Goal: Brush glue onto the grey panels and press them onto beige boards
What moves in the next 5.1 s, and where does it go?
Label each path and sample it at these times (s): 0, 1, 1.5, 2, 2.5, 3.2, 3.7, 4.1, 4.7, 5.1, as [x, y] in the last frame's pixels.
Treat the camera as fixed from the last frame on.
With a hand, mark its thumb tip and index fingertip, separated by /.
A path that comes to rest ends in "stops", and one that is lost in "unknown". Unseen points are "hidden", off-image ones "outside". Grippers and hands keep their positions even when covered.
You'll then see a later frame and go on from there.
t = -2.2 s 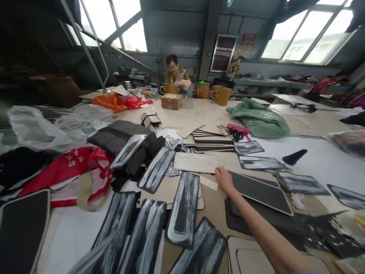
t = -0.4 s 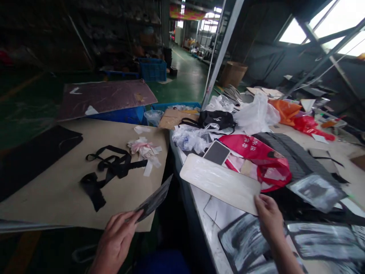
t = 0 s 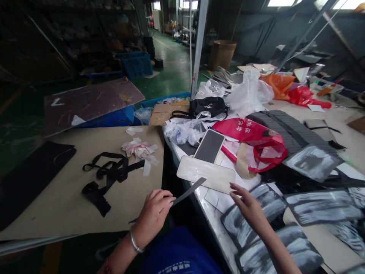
dark grey glued panel: [187, 193] [202, 188] [205, 184] [204, 179] [210, 181] [207, 180] [201, 179] [202, 179] stops
left hand: [171, 201]/[178, 199] [171, 172]/[168, 160] [177, 163]/[176, 166] [184, 163]/[181, 165] stops
right hand: [232, 192]/[231, 183] [230, 180]/[229, 182] [238, 179]/[240, 184] [234, 179]/[236, 179] stops

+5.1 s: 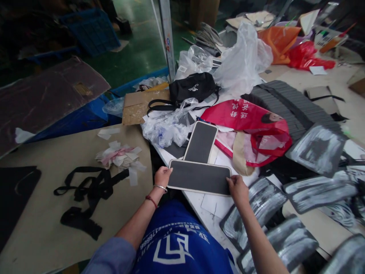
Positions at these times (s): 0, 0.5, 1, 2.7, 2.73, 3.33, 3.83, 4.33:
beige rounded board: [200, 177] [197, 177] [200, 177] [202, 147] [202, 147] [202, 147] hidden hidden
dark grey glued panel: [200, 177] [196, 177] [200, 177] [202, 147] [202, 147] [202, 147] hidden hidden
right hand: [229, 178]/[231, 178] [230, 179]/[231, 178] [229, 178]/[234, 176] [262, 259]/[258, 261] [265, 261]/[260, 263] outside outside outside

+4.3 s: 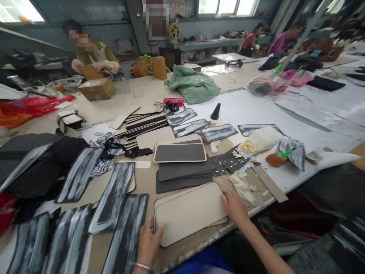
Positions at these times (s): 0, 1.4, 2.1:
left hand: [162, 224]/[154, 219] [160, 157]/[157, 156] [160, 163]/[155, 164]
right hand: [223, 197]/[223, 195] [204, 149]/[206, 149] [207, 148]/[209, 147]

